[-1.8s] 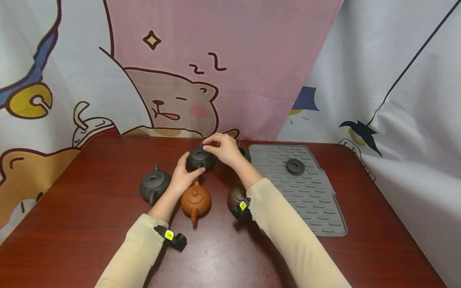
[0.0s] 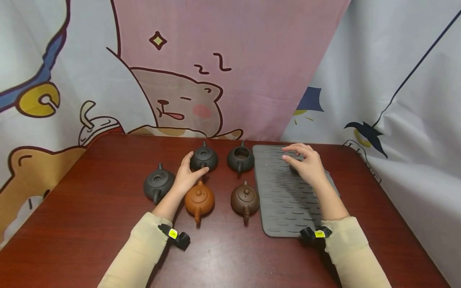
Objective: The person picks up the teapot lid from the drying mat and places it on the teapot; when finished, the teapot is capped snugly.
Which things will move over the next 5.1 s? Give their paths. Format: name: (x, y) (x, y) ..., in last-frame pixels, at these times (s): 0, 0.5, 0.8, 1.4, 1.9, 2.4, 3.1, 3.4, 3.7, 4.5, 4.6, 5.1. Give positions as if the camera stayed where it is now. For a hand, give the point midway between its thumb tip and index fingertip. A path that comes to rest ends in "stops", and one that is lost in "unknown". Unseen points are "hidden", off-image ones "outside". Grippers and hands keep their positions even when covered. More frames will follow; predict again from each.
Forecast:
dark round teapot lid: (299, 167) (299, 167) (299, 167) (299, 166) (299, 167) (300, 166) (300, 167) (300, 166) (301, 162) (282, 149) (278, 148) (261, 145)
right hand: (288, 153) (305, 156) (307, 158) (304, 163) (304, 163) (305, 162) (306, 162) (306, 161) (306, 158) (287, 145) (283, 144) (265, 141)

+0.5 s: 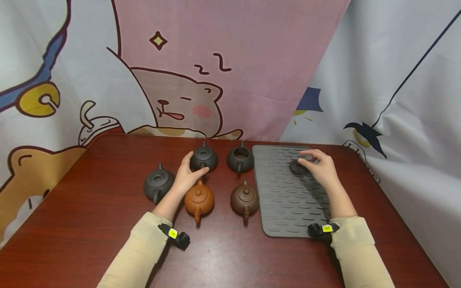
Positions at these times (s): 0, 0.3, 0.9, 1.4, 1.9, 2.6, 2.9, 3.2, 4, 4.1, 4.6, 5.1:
dark round teapot lid: (298, 166) (298, 166) (299, 166) (298, 167) (299, 166) (299, 167) (300, 166) (300, 162) (282, 149) (278, 148) (261, 145) (246, 148)
right hand: (305, 156) (306, 158) (304, 163) (303, 163) (304, 162) (305, 162) (306, 161) (306, 158) (287, 146) (282, 145) (264, 142) (250, 144)

